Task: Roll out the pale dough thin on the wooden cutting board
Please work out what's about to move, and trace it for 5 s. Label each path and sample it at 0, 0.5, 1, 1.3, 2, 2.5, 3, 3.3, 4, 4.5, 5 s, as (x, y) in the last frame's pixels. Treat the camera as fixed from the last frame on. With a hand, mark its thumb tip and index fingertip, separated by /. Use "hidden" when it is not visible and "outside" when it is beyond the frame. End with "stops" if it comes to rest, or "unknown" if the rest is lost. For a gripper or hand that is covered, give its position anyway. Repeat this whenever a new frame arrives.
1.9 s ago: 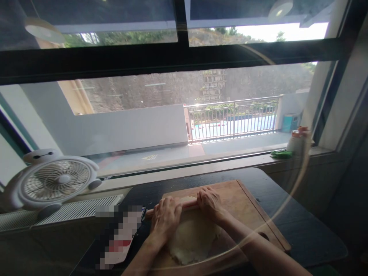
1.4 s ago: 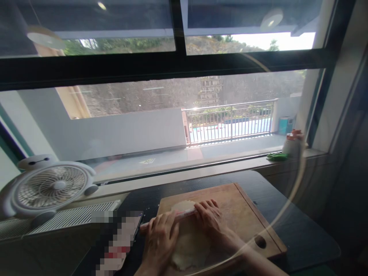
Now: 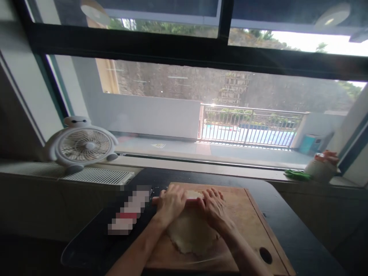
wooden rolling pin: (190, 202) (189, 197) (189, 205) (190, 197) (188, 206) (185, 222) (186, 208) (185, 215) (187, 204) (186, 229) (190, 197)
left hand: (186, 192)/(184, 194) (186, 188)/(184, 191) (184, 196)/(184, 198) (188, 186)/(185, 190) (187, 196)/(187, 193) (186, 224)/(186, 210) (187, 195)/(187, 191) (186, 205)/(187, 198) (188, 190)/(187, 186) (187, 227)/(191, 212) (192, 181)/(189, 184)
right hand: (201, 198)/(201, 194) (201, 190)/(201, 192) (202, 207)/(202, 196) (199, 189)/(200, 188) (203, 193)/(203, 188) (204, 226)/(205, 209) (202, 195)/(202, 199) (204, 209)/(203, 205) (200, 189)/(202, 192) (205, 237)/(207, 214) unknown

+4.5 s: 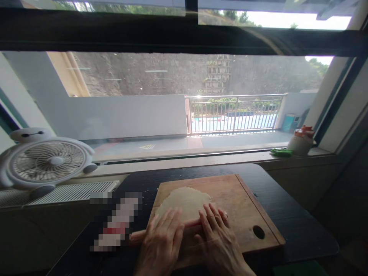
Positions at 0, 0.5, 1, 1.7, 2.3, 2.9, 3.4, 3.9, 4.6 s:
wooden rolling pin: (179, 228) (183, 194) (180, 209) (182, 195) (171, 199) (172, 211) (168, 194) (174, 213) (192, 197)
left hand: (181, 225)/(184, 209) (182, 178)/(180, 181) (177, 203)/(178, 196) (180, 180)/(179, 183) (166, 193)/(165, 192) (170, 219)/(171, 203) (163, 187)/(163, 186) (173, 208)/(177, 201) (193, 181)/(193, 179)

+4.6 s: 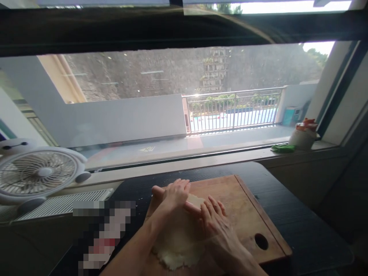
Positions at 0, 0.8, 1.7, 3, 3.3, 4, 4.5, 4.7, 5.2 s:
wooden rolling pin: (188, 204) (193, 202) (197, 201) (185, 227) (180, 228) (170, 242) (186, 213) (182, 220) (176, 228)
left hand: (189, 186)/(190, 183) (198, 183)/(197, 184) (204, 178)/(202, 177) (179, 212)/(181, 201) (172, 208)/(174, 199) (163, 224)/(164, 207) (193, 184)/(189, 179) (186, 193)/(185, 185) (178, 208)/(179, 199)
right hand: (205, 217)/(200, 205) (222, 222)/(214, 206) (224, 220)/(218, 211) (208, 247)/(199, 233) (203, 247)/(196, 232) (191, 261)/(180, 246) (206, 231)/(203, 220) (204, 242)/(195, 228) (199, 245)/(192, 231)

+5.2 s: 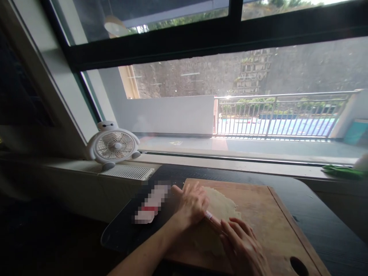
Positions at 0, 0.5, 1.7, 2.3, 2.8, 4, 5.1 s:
wooden rolling pin: (205, 215) (210, 209) (210, 213) (218, 197) (206, 218) (210, 209) (196, 201)
left hand: (208, 198)/(208, 191) (213, 188)/(213, 186) (206, 197)/(207, 192) (222, 177)/(217, 179) (202, 208)/(206, 199) (211, 198)/(213, 190) (202, 195)/(200, 187)
right hand: (226, 237)/(221, 221) (232, 231)/(225, 219) (235, 236)/(228, 225) (243, 217)/(238, 209) (231, 234)/(225, 224) (233, 227)/(229, 217) (212, 185)/(212, 183)

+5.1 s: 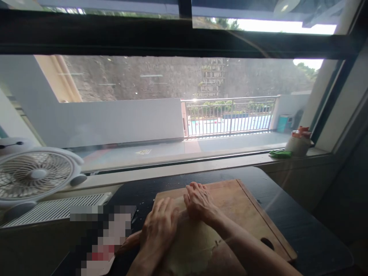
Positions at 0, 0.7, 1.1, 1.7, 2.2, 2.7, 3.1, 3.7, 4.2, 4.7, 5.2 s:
wooden rolling pin: (170, 219) (175, 237) (169, 224) (182, 237) (168, 223) (185, 237) (171, 224) (182, 238) (165, 221) (173, 238) (165, 213)
left hand: (176, 209)/(174, 200) (177, 244)/(179, 226) (170, 236)/(169, 223) (179, 251)/(182, 230) (169, 231)/(170, 228) (182, 248)/(186, 230) (173, 231)/(175, 228) (177, 252)/(185, 230) (175, 215)/(176, 207) (177, 240)/(180, 223) (163, 197)/(162, 201)
right hand: (186, 195)/(187, 193) (195, 216)/(193, 210) (173, 196)/(177, 195) (193, 206)/(192, 201) (169, 196)/(172, 195) (196, 208)/(192, 200) (173, 198)/(175, 194) (198, 214)/(199, 199) (177, 189)/(180, 190) (193, 211)/(191, 200) (179, 187)/(181, 188)

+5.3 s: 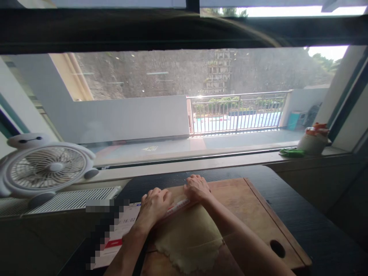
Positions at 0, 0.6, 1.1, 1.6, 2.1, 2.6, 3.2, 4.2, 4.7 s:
wooden rolling pin: (171, 209) (176, 217) (173, 206) (177, 221) (175, 202) (177, 219) (175, 201) (176, 202) (177, 204)
left hand: (170, 194)/(169, 196) (178, 207)/(177, 205) (173, 190)/(172, 194) (178, 208)/(178, 206) (176, 185)/(173, 185) (179, 209)/(178, 205) (177, 186)/(175, 186) (181, 190)/(182, 192) (183, 192)/(181, 194)
right hand: (185, 184)/(188, 186) (192, 196)/(194, 199) (188, 185)/(191, 186) (194, 200)/(195, 203) (190, 182)/(192, 182) (195, 202)/(195, 204) (190, 183)/(192, 184) (190, 188)/(193, 192) (192, 191)/(194, 196)

